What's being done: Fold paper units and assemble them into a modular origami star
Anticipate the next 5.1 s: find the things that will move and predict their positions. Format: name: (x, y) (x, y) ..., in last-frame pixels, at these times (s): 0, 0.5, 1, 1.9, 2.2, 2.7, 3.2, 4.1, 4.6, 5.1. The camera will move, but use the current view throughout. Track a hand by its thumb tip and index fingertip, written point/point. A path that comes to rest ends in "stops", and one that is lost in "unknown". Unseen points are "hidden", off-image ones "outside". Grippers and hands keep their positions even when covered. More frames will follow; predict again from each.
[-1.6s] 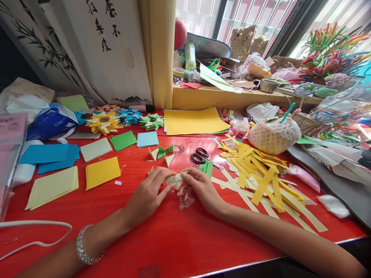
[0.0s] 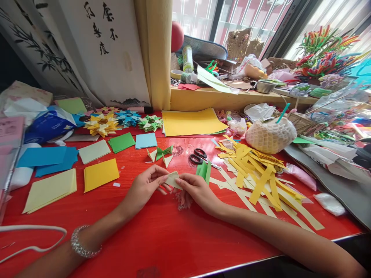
left hand: (169, 175)/(169, 175) (171, 180)/(171, 178) (170, 179)/(172, 180) (170, 181)/(173, 182) (171, 180)/(166, 181) (171, 182)/(166, 178) (173, 182)/(173, 184) (173, 189)/(183, 179) (171, 187)/(178, 180) (170, 180)/(172, 183)
right hand: (178, 178)/(175, 187) (182, 174)/(183, 173) (182, 177)/(178, 177) (180, 180)/(176, 178) (180, 179)/(175, 179) (180, 177)/(178, 171) (177, 181)/(179, 189) (176, 187)/(176, 199) (176, 184)/(168, 192) (175, 185)/(170, 183)

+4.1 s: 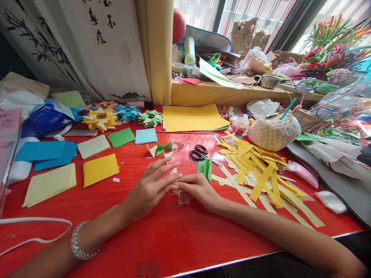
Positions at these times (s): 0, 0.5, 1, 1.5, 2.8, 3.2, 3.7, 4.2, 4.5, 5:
pale yellow-green folded paper unit: (175, 179) (173, 179) (168, 175) (171, 184) (171, 184) (172, 189) (179, 186) (137, 153) (142, 150) (142, 152)
green folded paper unit: (168, 146) (168, 146) (168, 146) (168, 146) (168, 146) (168, 146) (168, 146) (168, 146) (167, 146) (163, 158)
left hand: (173, 185)/(184, 175) (171, 183)/(179, 176) (171, 176)/(172, 179) (173, 177)/(171, 184) (171, 178)/(169, 184) (173, 182)/(171, 189) (179, 187)/(174, 189) (140, 149)/(139, 153) (142, 150)/(146, 152) (144, 153)/(149, 156)
right hand: (176, 183)/(176, 195) (176, 181)/(168, 188) (175, 181)/(170, 179) (174, 183)/(174, 191) (173, 187)/(178, 193) (172, 193)/(181, 198) (172, 194)/(183, 202) (178, 166)/(175, 162) (167, 143)/(168, 142) (168, 153)/(171, 156)

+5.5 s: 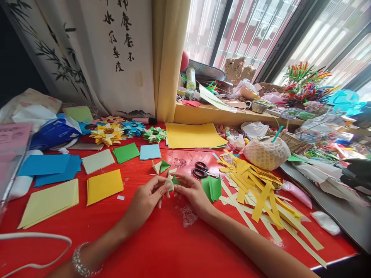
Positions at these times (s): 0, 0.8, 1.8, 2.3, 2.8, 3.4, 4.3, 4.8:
pale yellow-green folded paper unit: (169, 184) (167, 182) (166, 190) stops
green folded paper unit: (176, 181) (179, 180) (182, 190) (182, 191) (182, 191) (181, 189) stops
left hand: (169, 185)/(172, 187) (171, 184)/(170, 186) (162, 188)/(168, 191) (161, 191)/(169, 192) (163, 191)/(168, 191) (165, 191)/(170, 191) stops
right hand: (175, 186)/(171, 177) (182, 180)/(181, 179) (184, 189)/(174, 188) (181, 193)/(175, 192) (182, 192)/(175, 192) (181, 189)/(177, 193) stops

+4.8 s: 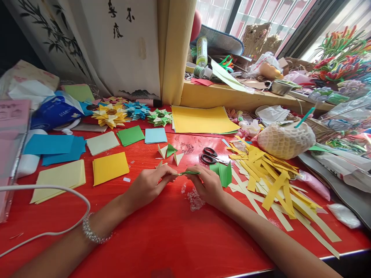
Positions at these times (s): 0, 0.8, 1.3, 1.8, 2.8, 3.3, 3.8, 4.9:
green folded paper unit: (189, 174) (189, 177) (189, 181) (190, 183) (190, 182) (191, 183) (189, 180) (186, 172)
left hand: (173, 177)/(176, 176) (172, 176)/(175, 176) (172, 176)/(173, 179) (171, 179)/(175, 181) (170, 178)/(174, 180) (170, 176)/(173, 180) (171, 179)/(174, 182) (178, 173)/(177, 188)
right hand: (189, 175)/(185, 176) (190, 177)/(183, 177) (189, 179)/(182, 180) (192, 178)/(184, 180) (185, 185)/(181, 179) (187, 183)/(181, 182) (188, 181)/(182, 181) (185, 174)/(190, 182)

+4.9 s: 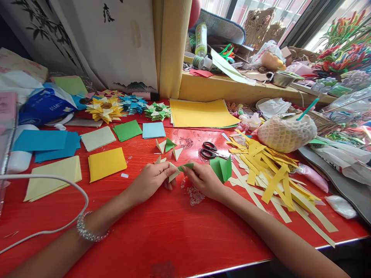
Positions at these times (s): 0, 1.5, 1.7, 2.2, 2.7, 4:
pale yellow-green folded paper unit: (173, 173) (172, 173) (175, 166) (173, 166) (173, 166) (178, 164)
left hand: (177, 168)/(176, 183) (174, 163)/(176, 176) (178, 166)/(178, 175) (174, 168)/(179, 169) (170, 159)/(172, 154) (178, 167)/(178, 154)
right hand: (184, 169)/(189, 177) (181, 167)/(190, 180) (182, 165)/(191, 177) (185, 162)/(183, 175) (184, 164)/(182, 163) (186, 161)/(183, 155)

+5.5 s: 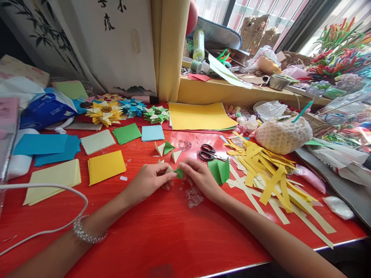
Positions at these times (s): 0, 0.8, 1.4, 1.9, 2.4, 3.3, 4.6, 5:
pale yellow-green folded paper unit: (173, 175) (162, 163) (160, 163) (167, 165) (163, 164) (162, 167) (164, 165) (165, 166)
green folded paper unit: (179, 173) (163, 156) (162, 158) (170, 159) (165, 156) (165, 160) (169, 164) (169, 164)
pale yellow-green folded paper unit: (176, 156) (173, 154) (176, 159) (179, 164) (181, 170) (183, 168) stops
left hand: (177, 174)/(173, 184) (167, 156)/(165, 158) (166, 155)/(164, 156) (174, 163)/(171, 165) (169, 161)/(170, 157) (176, 167)/(172, 168) (166, 165)/(173, 166) (163, 166)/(173, 163)
right hand: (183, 164)/(180, 171) (174, 163)/(172, 157) (181, 163)/(180, 161) (182, 167)/(180, 168) (187, 172)/(185, 164) (180, 170)/(177, 170) (187, 168)/(180, 168) (188, 167)/(179, 168)

